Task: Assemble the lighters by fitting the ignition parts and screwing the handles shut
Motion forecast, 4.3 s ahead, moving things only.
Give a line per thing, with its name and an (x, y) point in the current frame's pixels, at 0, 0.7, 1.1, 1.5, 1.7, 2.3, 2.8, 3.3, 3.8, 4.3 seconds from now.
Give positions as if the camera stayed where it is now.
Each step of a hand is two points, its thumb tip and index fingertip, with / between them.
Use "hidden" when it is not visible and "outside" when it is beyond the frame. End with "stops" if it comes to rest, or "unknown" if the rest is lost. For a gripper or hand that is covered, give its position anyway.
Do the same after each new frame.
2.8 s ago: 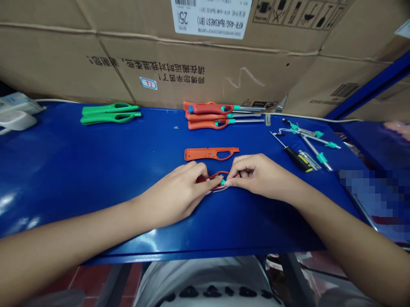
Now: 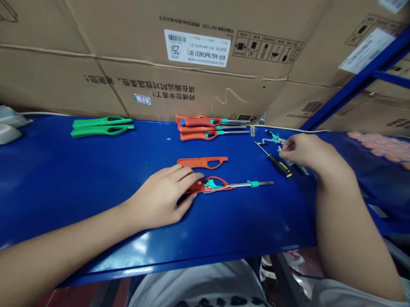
orange lighter body with metal nozzle: (218, 185) (214, 187) (214, 187) (212, 187) (211, 188) (210, 186) stops
clear lighter fuel cartridge: (293, 159) (204, 189) (197, 177) (195, 180) (197, 180) (198, 183) (199, 184) (200, 184) (200, 185) (200, 187)
left hand: (193, 191)/(204, 180) (206, 195)/(210, 190) (199, 182)/(203, 176) (198, 185)/(207, 181) (197, 182)/(203, 189) (197, 185)/(203, 190) (198, 185)/(202, 192) (198, 185)/(201, 194) stops
right hand: (282, 154)/(284, 154) (212, 194)/(206, 187) (217, 193)/(212, 188) (217, 186)/(218, 188) (215, 186)/(217, 187) (213, 190)/(215, 194) (214, 187)/(217, 190) (215, 187)/(218, 189) (214, 187)/(216, 190) (213, 188)/(216, 192)

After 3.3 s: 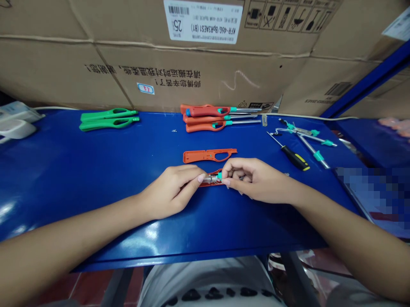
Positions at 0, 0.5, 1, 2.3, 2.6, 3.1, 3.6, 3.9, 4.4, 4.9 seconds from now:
clear lighter fuel cartridge: (207, 178) (207, 179) (208, 182) (207, 177) (207, 177) (208, 177) (207, 178) (205, 181) (201, 180) (198, 181)
left hand: (205, 178)/(209, 187) (206, 181)/(210, 187) (207, 182)/(210, 190) (208, 176)/(210, 185) (208, 177)/(211, 186) (210, 179)/(214, 183) (212, 181)/(218, 182) (210, 184)/(217, 186) (208, 184)/(215, 178) (201, 185)/(206, 176)
right hand: (223, 181)/(226, 183) (222, 181)/(224, 184) (222, 182)/(224, 186) (226, 176)/(222, 179) (225, 177)/(221, 182) (228, 174)/(222, 175) (229, 175)/(222, 179) (231, 179)/(222, 183) (226, 182)/(220, 175) (226, 184)/(216, 173)

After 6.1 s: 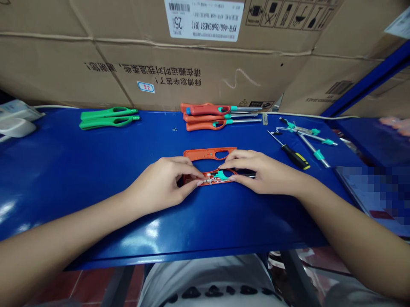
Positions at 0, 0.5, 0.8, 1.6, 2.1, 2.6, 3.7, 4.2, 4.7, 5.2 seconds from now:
orange handle cover half: (209, 153) (209, 153) (209, 153) (209, 153) (221, 148) (216, 163) (216, 175) stops
left hand: (201, 182)/(207, 181) (205, 186)/(214, 181) (200, 179)/(211, 176) (197, 179)/(213, 174) (191, 176)/(210, 169) (198, 172)/(208, 157) (202, 184)/(207, 175) stops
right hand: (232, 177)/(220, 173) (235, 176)/(221, 173) (237, 174)/(221, 168) (236, 159)/(230, 158) (238, 156)/(238, 156) (232, 156)/(223, 152) (228, 183)/(224, 171) stops

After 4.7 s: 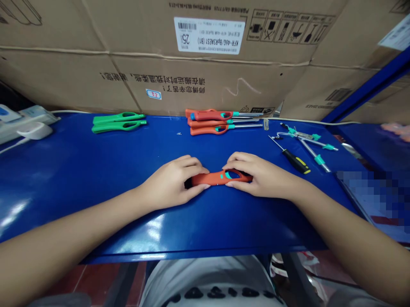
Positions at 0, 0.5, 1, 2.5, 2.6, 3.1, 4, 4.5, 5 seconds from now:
orange lighter body with metal nozzle: (223, 182) (222, 181) (219, 177) (222, 177) (221, 182) (218, 183) (218, 163) (216, 165) (215, 172)
orange handle cover half: (218, 177) (217, 178) (216, 173) (217, 174) (213, 179) (210, 182) (208, 162) (208, 165) (205, 171)
left hand: (206, 185)/(210, 176) (207, 186)/(209, 178) (205, 180)/(210, 170) (213, 173)/(212, 183) (213, 189)/(217, 182) (211, 193)/(219, 186) (201, 172)/(206, 166) (201, 173)/(206, 167) (208, 180)/(199, 186)
right hand: (230, 185)/(223, 174) (229, 185)/(223, 174) (228, 181)/(223, 173) (228, 183)/(220, 177) (226, 188)/(220, 183) (223, 188)/(220, 187) (239, 167)/(234, 155) (238, 165)/(234, 163) (238, 170)/(232, 169)

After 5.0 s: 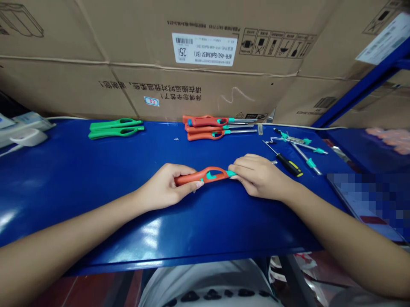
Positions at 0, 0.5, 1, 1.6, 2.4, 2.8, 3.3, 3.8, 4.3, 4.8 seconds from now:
orange lighter body with metal nozzle: (212, 177) (220, 174) (222, 177) stops
orange handle cover half: (202, 176) (211, 174) (213, 176) stops
black and yellow screwdriver: (285, 162) (285, 162) (283, 161) (281, 160) (188, 145) (187, 142) (193, 137) (199, 139) stops
left hand: (205, 185)/(197, 191) (210, 186)/(213, 169) (200, 181)/(208, 167) (198, 182)/(203, 175) (202, 187)/(206, 178) (202, 187)/(206, 177) (203, 177)/(200, 167) (176, 144)/(174, 141) (176, 144)/(175, 145) (173, 144)/(173, 145)
right hand: (234, 175)/(228, 174) (239, 168)/(238, 170) (251, 164)/(260, 170) (286, 165)/(282, 158) (194, 149)/(191, 145) (194, 146)/(191, 141) (199, 139)/(198, 137) (208, 136)/(211, 143) stops

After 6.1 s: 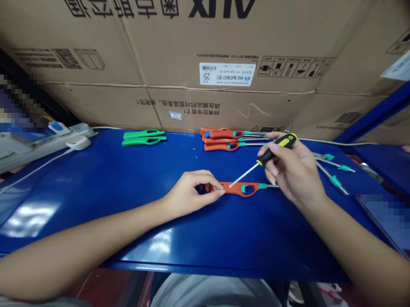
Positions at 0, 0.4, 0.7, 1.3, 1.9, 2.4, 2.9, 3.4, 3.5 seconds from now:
orange lighter body with metal nozzle: (240, 189) (239, 190) (239, 189) (238, 189) (238, 189) (236, 189) (241, 191) (248, 201) (248, 201)
orange handle cover half: (234, 188) (233, 188) (232, 188) (233, 187) (232, 187) (231, 188) (235, 190) (242, 200) (242, 200)
black and yellow screwdriver: (266, 158) (266, 162) (262, 164) (263, 165) (262, 169) (260, 173) (263, 164) (260, 171) (260, 172)
tiny metal screw: (230, 186) (224, 192) (224, 193) (224, 193) (224, 194) (224, 198) (224, 191) (221, 201) (224, 199)
left hand: (224, 192)/(225, 193) (225, 197)/(225, 196) (225, 197)/(225, 196) (225, 197)/(225, 197) (226, 198)/(225, 199) (228, 208)/(230, 188) (219, 199)/(227, 188) (227, 214)/(233, 198) (227, 214)/(232, 197)
right hand: (267, 144)/(270, 137) (269, 151)/(280, 134) (265, 153)/(275, 135) (266, 152)/(276, 135) (257, 164)/(272, 143) (251, 175)/(267, 144) (258, 161)/(270, 136) (251, 174)/(268, 146) (250, 175)/(267, 143)

